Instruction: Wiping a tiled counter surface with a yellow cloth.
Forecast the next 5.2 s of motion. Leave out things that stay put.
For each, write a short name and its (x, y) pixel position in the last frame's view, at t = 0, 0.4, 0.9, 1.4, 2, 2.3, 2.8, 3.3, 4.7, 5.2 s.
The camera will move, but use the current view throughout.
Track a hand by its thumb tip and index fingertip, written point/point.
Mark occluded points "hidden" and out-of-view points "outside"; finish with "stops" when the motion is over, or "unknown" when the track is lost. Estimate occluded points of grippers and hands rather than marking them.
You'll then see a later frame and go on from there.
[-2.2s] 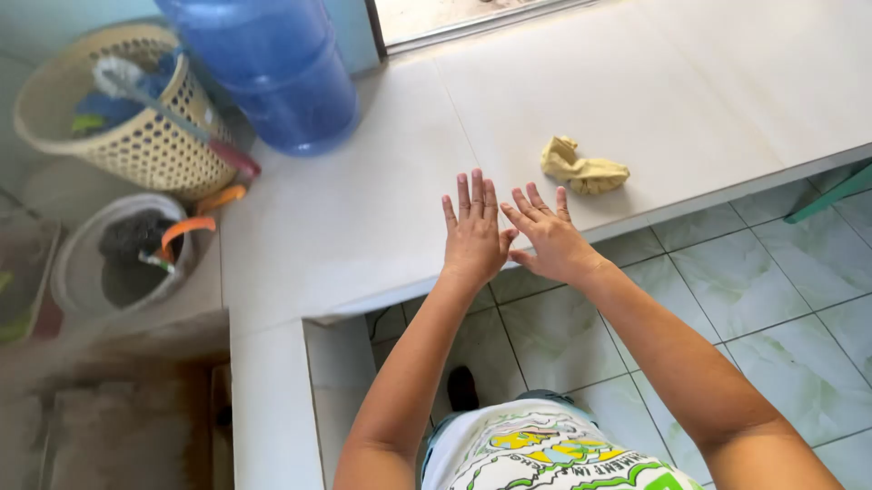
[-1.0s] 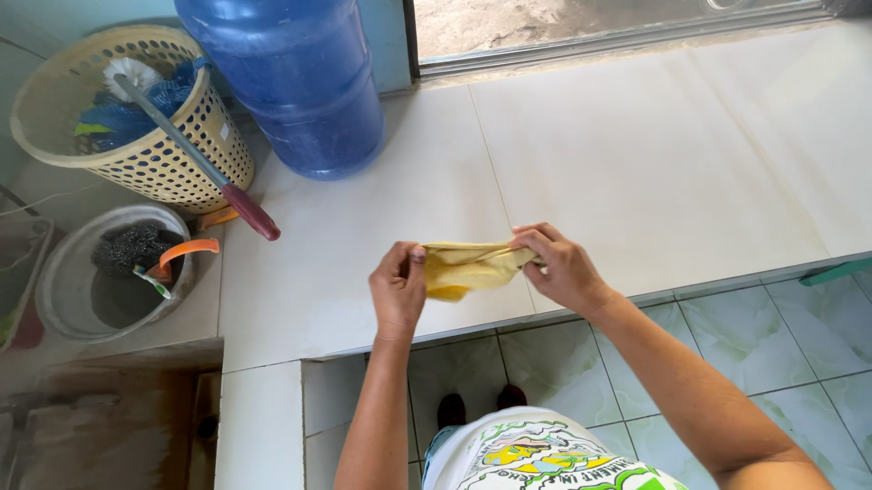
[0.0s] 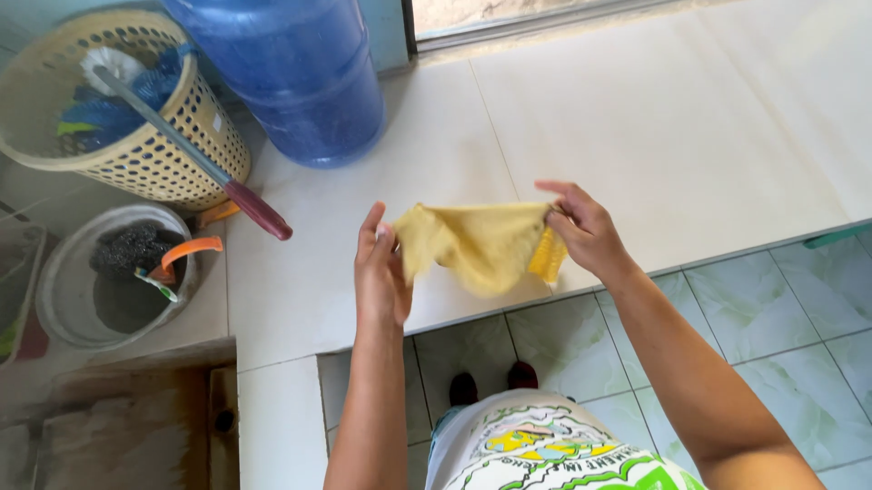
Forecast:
yellow cloth: (480, 242) (460, 229) (450, 169) (448, 125) (454, 238) (424, 283) (373, 284) (343, 226) (424, 230) (131, 208)
long brush with maroon grip: (181, 143) (181, 143) (181, 143) (181, 143) (181, 143) (181, 143) (181, 143) (181, 143) (181, 143) (78, 154)
left hand: (384, 227)/(382, 204) (477, 286)/(458, 250) (454, 199)/(445, 174) (451, 155)/(442, 130) (450, 295)/(452, 291) (428, 328)/(426, 320) (393, 315)/(375, 292) (339, 231)/(329, 209) (419, 246)/(420, 236) (155, 263)/(141, 260)
right hand: (544, 214)/(536, 185) (477, 290)/(469, 259) (457, 200)/(451, 177) (453, 160)/(449, 133) (490, 287)/(469, 278) (470, 328)/(454, 317) (413, 307)/(392, 285) (352, 220)/(336, 206) (454, 251)/(446, 228) (222, 264)/(170, 231)

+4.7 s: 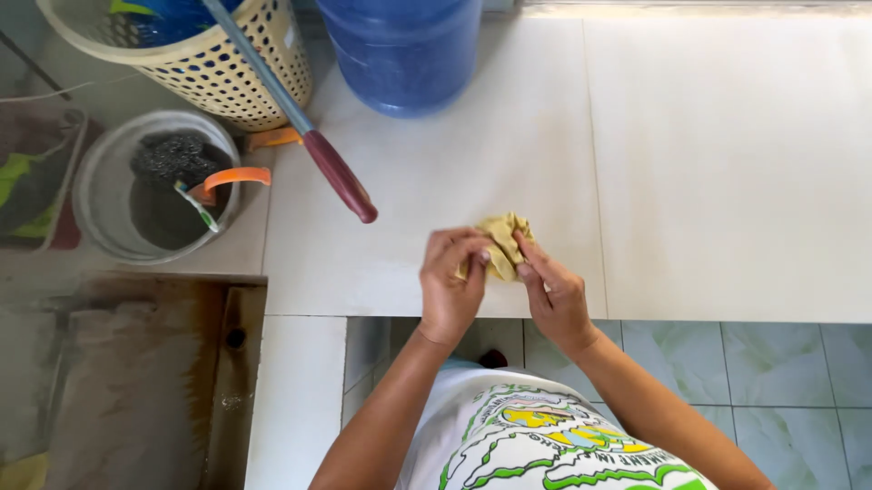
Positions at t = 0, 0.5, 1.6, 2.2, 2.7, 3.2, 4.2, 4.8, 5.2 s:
yellow cloth: (501, 242) (169, 240) (513, 86) (525, 71) (497, 251) (491, 211) (469, 272) (471, 237) (486, 163)
long brush with maroon grip: (272, 84) (83, 80) hidden (78, 57) stops
left hand: (486, 254)/(492, 245) (149, 254)/(128, 252) (508, 117)/(505, 84) (507, 92)/(514, 75) (473, 284)/(482, 261) (469, 238)/(480, 211) (435, 253)/(436, 244) (464, 273)/(466, 229) (478, 177)/(482, 146)
right hand: (523, 264)/(521, 233) (242, 267)/(173, 232) (517, 117)/(511, 86) (536, 109)/(525, 81) (517, 290)/(498, 266) (489, 243)/(488, 212) (511, 288)/(494, 265) (471, 282)/(473, 248) (492, 188)/(486, 155)

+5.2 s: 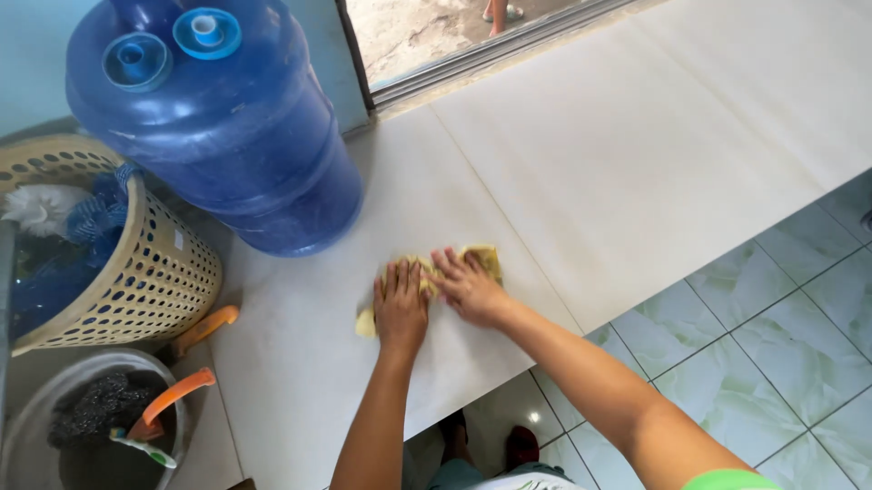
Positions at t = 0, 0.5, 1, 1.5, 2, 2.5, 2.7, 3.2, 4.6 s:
yellow cloth: (426, 276) (428, 254) (513, 347) (559, 318) (541, 279) (477, 162) (459, 140) (520, 210) (283, 458)
left hand: (426, 291)/(416, 264) (431, 268)/(419, 246) (518, 380)/(506, 342) (583, 388)/(553, 326) (550, 318)/(535, 286) (475, 191)/(472, 165) (459, 164)/(452, 143) (526, 242)/(516, 223) (330, 448)/(298, 434)
right hand: (443, 295)/(423, 271) (449, 267)/(431, 251) (541, 369)/(519, 350) (581, 351)/(572, 317) (550, 315)/(541, 281) (491, 182)/(477, 165) (471, 153)/(459, 139) (550, 221)/(546, 221) (328, 434)/(302, 419)

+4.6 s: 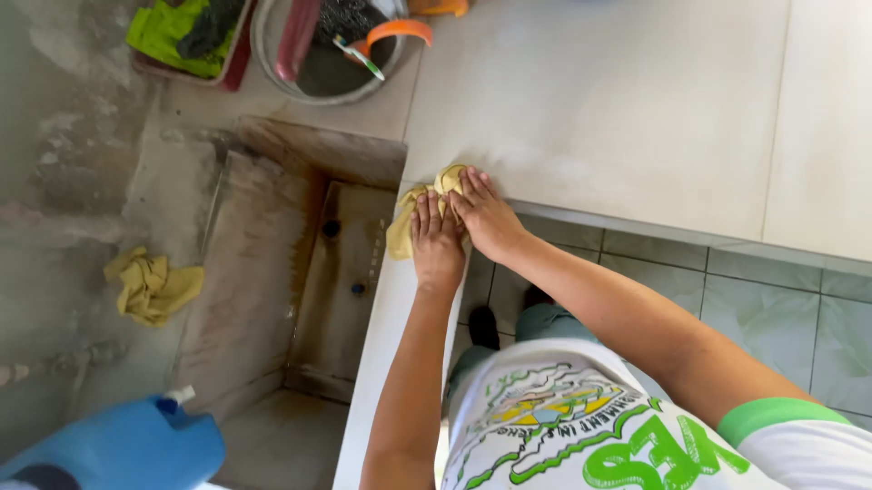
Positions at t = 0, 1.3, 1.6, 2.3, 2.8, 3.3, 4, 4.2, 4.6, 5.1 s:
yellow cloth: (424, 204) (374, 364) (372, 368) (393, 232) (370, 355) outside (354, 463) (352, 402) (368, 372) outside
left hand: (459, 224)/(444, 195) (391, 397)/(400, 367) (408, 397)/(401, 359) (412, 257)/(419, 230) (391, 371)/(406, 348) outside/(376, 489) (369, 478)/(381, 447) (375, 417)/(390, 393) (377, 389)/(399, 364) outside
right hand: (465, 213)/(452, 187) (411, 395)/(418, 385) (406, 401)/(410, 391) (421, 270)/(429, 265) (401, 401)/(407, 398) outside outside (388, 447)/(393, 425) (396, 428)/(402, 411) outside

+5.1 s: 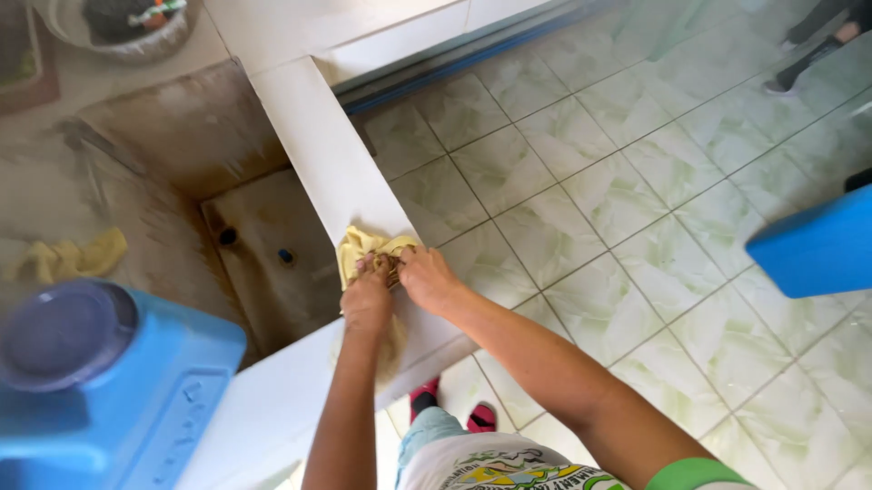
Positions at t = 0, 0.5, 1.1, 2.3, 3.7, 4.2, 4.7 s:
yellow cloth: (371, 252) (379, 258) (351, 140) (447, 352) (375, 218) (366, 326) (439, 372)
pale cream cloth: (387, 347) (387, 347) (387, 347) (387, 347) (387, 347) (387, 347) (429, 379)
left hand: (379, 282)/(383, 255) (389, 285)/(391, 262) (354, 166)/(361, 145) (430, 374)/(442, 342) (382, 244)/(378, 220) (370, 350)/(358, 324) (425, 395)/(427, 365)
right hand: (410, 277)/(408, 274) (414, 287)/(409, 279) (369, 163)/(369, 157) (463, 379)/(446, 367) (398, 233)/(380, 224) (394, 357)/(380, 343) (454, 379)/(447, 356)

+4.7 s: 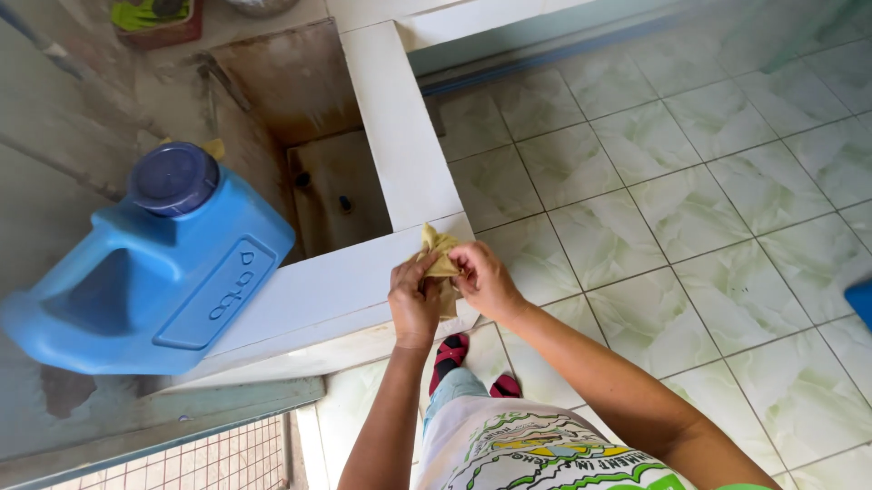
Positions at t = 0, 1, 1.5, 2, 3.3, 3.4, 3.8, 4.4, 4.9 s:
yellow cloth: (440, 255) (410, 159) (463, 88) (481, 30) outside outside outside outside hidden
pale cream cloth: (444, 295) (414, 219) (439, 158) (450, 121) (398, 72) (415, 57) (476, 69) (483, 146) (460, 222)
left hand: (429, 282)/(434, 253) (395, 164)/(397, 161) (461, 100)/(445, 94) (479, 56)/(458, 40) (395, 1)/outside outside (498, 6)/outside (477, 133)/(459, 117) (435, 229)/(403, 203)
right hand: (457, 277)/(453, 254) (414, 186)/(415, 164) (469, 109)/(456, 106) (481, 57)/(467, 58) (399, 7)/(393, 13) outside/(410, 5) (497, 3)/(484, 13) (534, 76)/(519, 71) (471, 185)/(451, 174)

